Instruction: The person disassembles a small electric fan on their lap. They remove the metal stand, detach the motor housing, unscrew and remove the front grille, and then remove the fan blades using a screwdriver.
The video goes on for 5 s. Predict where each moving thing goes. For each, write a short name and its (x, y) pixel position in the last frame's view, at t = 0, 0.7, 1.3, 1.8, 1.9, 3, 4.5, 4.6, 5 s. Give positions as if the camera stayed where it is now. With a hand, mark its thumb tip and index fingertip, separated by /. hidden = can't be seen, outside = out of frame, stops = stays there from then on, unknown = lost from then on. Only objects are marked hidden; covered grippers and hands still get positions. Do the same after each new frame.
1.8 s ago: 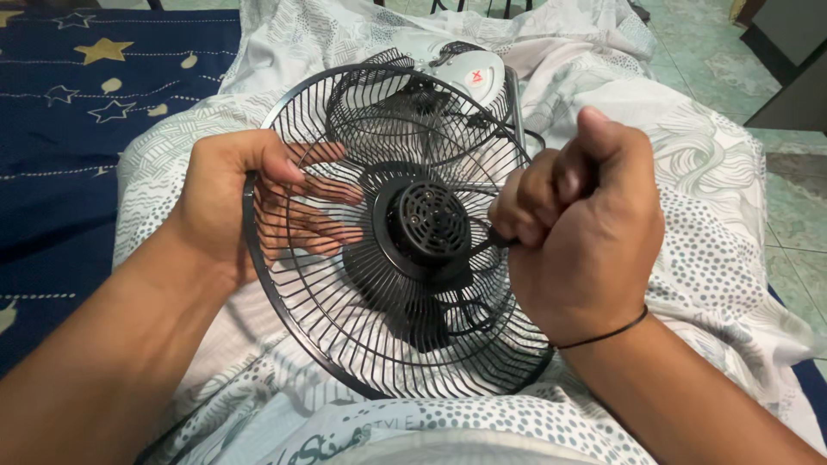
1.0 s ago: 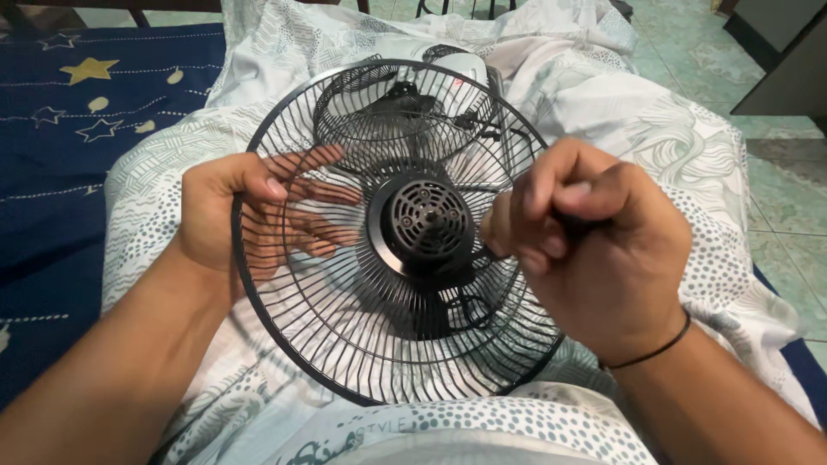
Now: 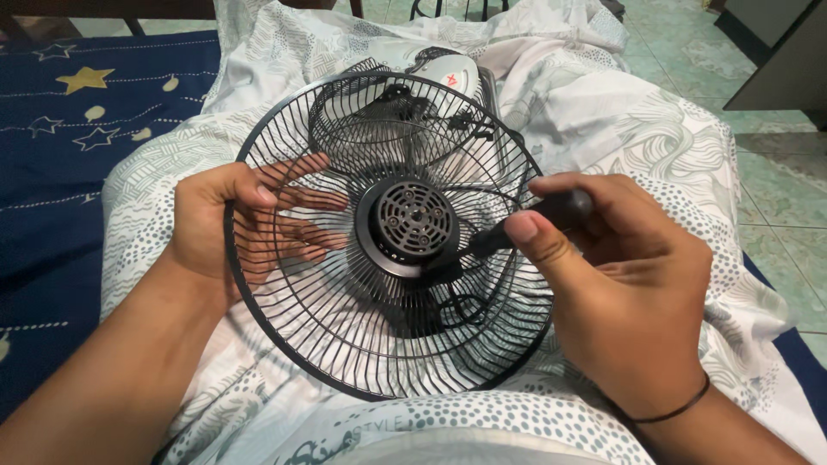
black fan grille with motor: (395, 235) (391, 251) (394, 247) (380, 238) (381, 230) (378, 251) (385, 251) stops
black-handled screwdriver: (507, 234) (476, 199) (388, 205) (388, 191) (383, 185) (389, 211) (397, 216) (395, 215) (389, 213)
left hand: (259, 189)/(328, 170) (460, 226)/(467, 156) (409, 205)/(410, 145) (412, 180)/(401, 122) (398, 177)/(389, 119) (400, 199)/(408, 143) (396, 206)/(411, 145) (399, 202)/(414, 140) (384, 203)/(394, 140)
right hand: (518, 223)/(534, 190) (495, 184)/(483, 185) (504, 201)/(480, 223) (504, 185)/(475, 217) (508, 182)/(476, 216) (502, 189)/(476, 221) (506, 186)/(477, 218) (509, 187)/(481, 218) (518, 188)/(490, 221)

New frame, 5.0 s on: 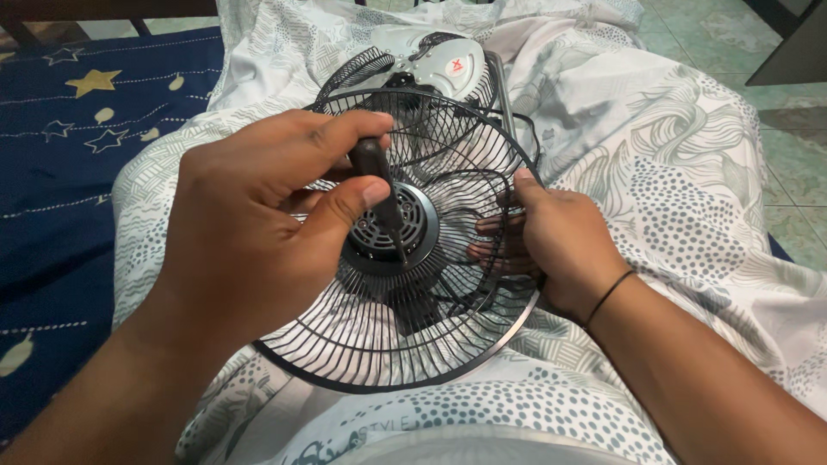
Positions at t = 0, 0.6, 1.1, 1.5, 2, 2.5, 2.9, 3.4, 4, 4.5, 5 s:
black fan grille with motor: (389, 238) (391, 240) (390, 239) (392, 239) (407, 229) (405, 228) (407, 229) (403, 232) (408, 229) stops
black-handled screwdriver: (384, 201) (399, 192) (366, 206) (366, 206) (382, 228) (382, 212) (405, 203) (405, 225) (392, 202) (379, 187) (389, 194)
left hand: (379, 191)/(386, 125) (430, 207)/(407, 139) (378, 195)/(371, 143) (385, 213)/(390, 169) (354, 113)/(343, 172) (373, 132)/(373, 176) (419, 183)/(445, 173) (432, 256)/(462, 214) (396, 209)/(407, 134) (409, 172)/(396, 127) (403, 182)/(381, 142)
right hand: (522, 172)/(494, 207) (515, 173)/(494, 209) (513, 175)/(493, 207) (516, 177)/(493, 214) (549, 181)/(518, 211) (547, 181)/(516, 212) (546, 177)/(516, 210) (543, 177)/(513, 210) (547, 180)/(516, 211) (545, 177)/(511, 206) (544, 177)/(509, 205)

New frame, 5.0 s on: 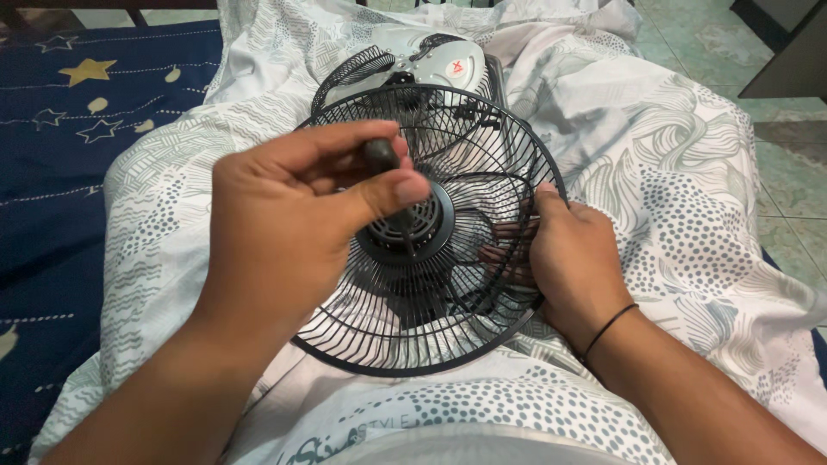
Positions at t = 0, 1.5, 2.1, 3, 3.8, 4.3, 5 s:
black-handled screwdriver: (395, 195) (381, 194) (368, 217) (357, 203) (391, 196) (362, 214) (360, 199)
left hand: (410, 183)/(388, 143) (351, 145)/(403, 140) (371, 160)/(381, 185) (384, 148)/(359, 156) (395, 161)/(377, 153) (379, 159)/(389, 171) (364, 143)/(338, 167)
right hand: (545, 182)/(510, 209) (556, 192)/(523, 202) stops

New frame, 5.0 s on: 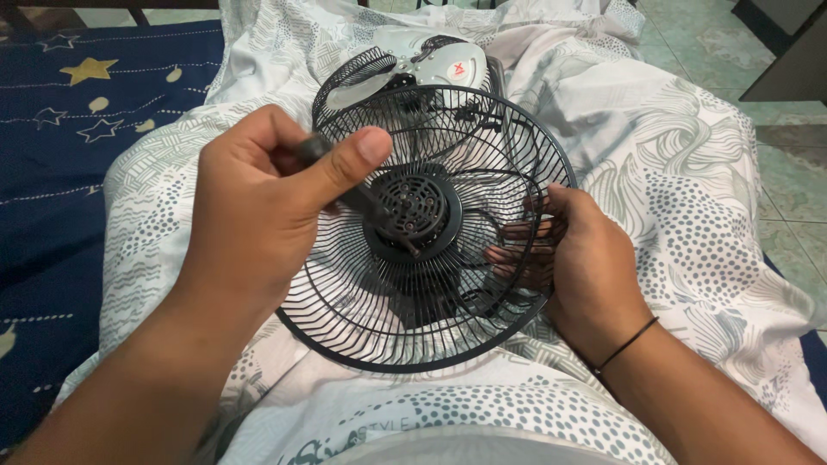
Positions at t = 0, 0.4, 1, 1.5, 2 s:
black-handled screwdriver: (360, 198) (355, 212) (391, 179) (463, 192) (565, 216)
left hand: (366, 142)/(339, 166) (330, 135)/(341, 190) (407, 132)/(417, 95) (482, 187)/(471, 161) (436, 261)/(461, 246)
right hand: (560, 191)/(528, 204) (560, 190)/(527, 203) (504, 210)/(537, 148) (477, 223)/(481, 198) (596, 173)/(555, 171)

